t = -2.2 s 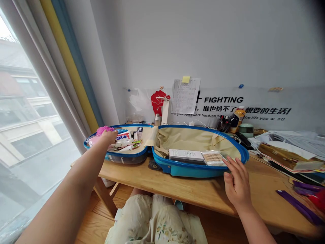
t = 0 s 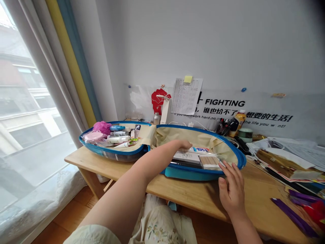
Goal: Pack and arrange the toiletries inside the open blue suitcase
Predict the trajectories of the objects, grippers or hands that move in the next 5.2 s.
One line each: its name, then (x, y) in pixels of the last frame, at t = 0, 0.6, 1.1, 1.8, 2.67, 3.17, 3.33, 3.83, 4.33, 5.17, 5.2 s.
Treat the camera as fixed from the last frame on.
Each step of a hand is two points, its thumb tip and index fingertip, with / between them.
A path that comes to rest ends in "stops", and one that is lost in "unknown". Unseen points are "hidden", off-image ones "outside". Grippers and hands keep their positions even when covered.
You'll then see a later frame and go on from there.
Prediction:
small blue bottle: (117, 128) (122, 129) (121, 125) (194, 135) (199, 144) stops
pink round sponge in clear wrapper: (93, 136) (93, 136) (93, 136) (93, 136) (93, 136) (93, 136) (93, 136) (89, 136) (192, 136) (216, 159) (214, 157)
left hand: (195, 145)/(192, 143) (127, 127)/(123, 122) (120, 128)/(121, 124) (192, 138)/(187, 133) (196, 143)/(193, 142) (180, 128)/(181, 125) (147, 129)/(149, 120) (107, 133)/(102, 131) (184, 138)/(189, 133) (205, 152)/(217, 153) (203, 149)/(214, 149)

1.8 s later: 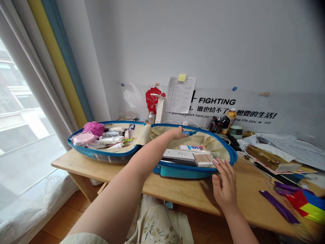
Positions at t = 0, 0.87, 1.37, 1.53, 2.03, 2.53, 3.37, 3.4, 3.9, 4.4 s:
small blue bottle: (188, 134) (193, 142) stops
pink round sponge in clear wrapper: (84, 138) (84, 138) (84, 138) (84, 138) (78, 137) (187, 134) (210, 156) (208, 155) (209, 152) (209, 152)
left hand: (187, 137)/(182, 131) (191, 142)/(188, 140) (175, 127)/(176, 123) (141, 128)/(144, 119) (99, 133)/(94, 131) (179, 137)/(184, 132) (200, 150)/(211, 150) (197, 147)/(208, 147) (118, 124)/(116, 117) (98, 124)/(95, 125)

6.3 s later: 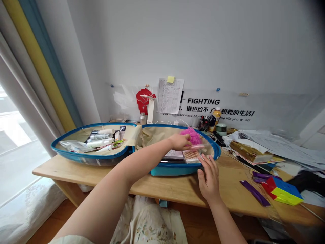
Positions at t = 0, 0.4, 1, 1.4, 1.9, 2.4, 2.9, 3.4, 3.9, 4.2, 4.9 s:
pink round sponge in clear wrapper: (198, 147) (200, 149) (190, 156) stops
white spray bottle with pale green label: (101, 142) (101, 142) (101, 142) (101, 142) (101, 142) (101, 142) (103, 134) (161, 136) (160, 145) (157, 145) (157, 145)
left hand: (191, 150)/(191, 148) (198, 142)/(195, 143) (190, 141)/(193, 140) (188, 144)/(191, 141) (181, 136)/(181, 132) (106, 138)/(109, 134) (102, 141)/(103, 135) (156, 143)/(159, 137) (156, 148)/(159, 145) (140, 126)/(146, 125) (98, 140)/(102, 134)

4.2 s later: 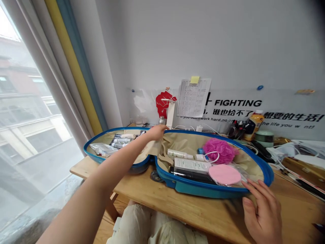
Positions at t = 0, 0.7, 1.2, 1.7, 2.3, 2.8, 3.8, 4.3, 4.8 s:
small clear bottle: (122, 141) (122, 141) (125, 141) (132, 126) (182, 146) (181, 147) (178, 149) stops
small beige tube: (127, 136) (127, 136) (127, 136) (127, 136) (127, 136) (127, 136) (125, 141) (153, 127) (182, 144)
left hand: (161, 133)/(166, 131) (120, 145)/(124, 138) (120, 146)/(124, 140) (129, 133)/(130, 126) (179, 151)/(179, 145) unknown

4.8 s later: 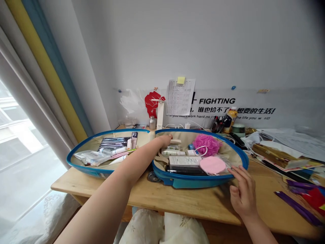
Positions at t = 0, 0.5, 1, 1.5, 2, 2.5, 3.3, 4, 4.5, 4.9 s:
small white bottle: (120, 150) (120, 150) (121, 150) (122, 150) (129, 136) (176, 149) (174, 154) stops
small white tube: (107, 152) (107, 152) (107, 152) (107, 152) (107, 152) (107, 152) (107, 152) (105, 147) (173, 145) (174, 149)
left hand: (172, 146)/(171, 141) (172, 146)/(172, 142) (150, 131)/(153, 132) (118, 152)/(122, 148) (129, 140)/(129, 136) (172, 151)/(174, 147) (161, 138)/(163, 137) (112, 146)/(114, 142) (171, 147)/(172, 142) (171, 151)/(171, 148)

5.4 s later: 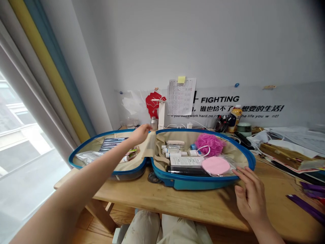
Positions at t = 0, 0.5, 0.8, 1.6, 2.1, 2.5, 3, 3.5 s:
white tapered cream tube: (125, 159) (124, 158) (125, 158) (175, 141) (174, 147) (171, 147) stops
thin pink cosmetic pencil: (122, 154) (122, 154) (122, 154) (122, 154) (122, 154) (122, 154) (125, 155) (144, 132)
left hand: (147, 131)/(152, 130) (122, 162)/(124, 157) (123, 163)/(126, 158) (175, 142)/(175, 138) (174, 145)/(175, 144) (140, 134)/(145, 133) (121, 157)/(123, 155) (140, 137)/(141, 135)

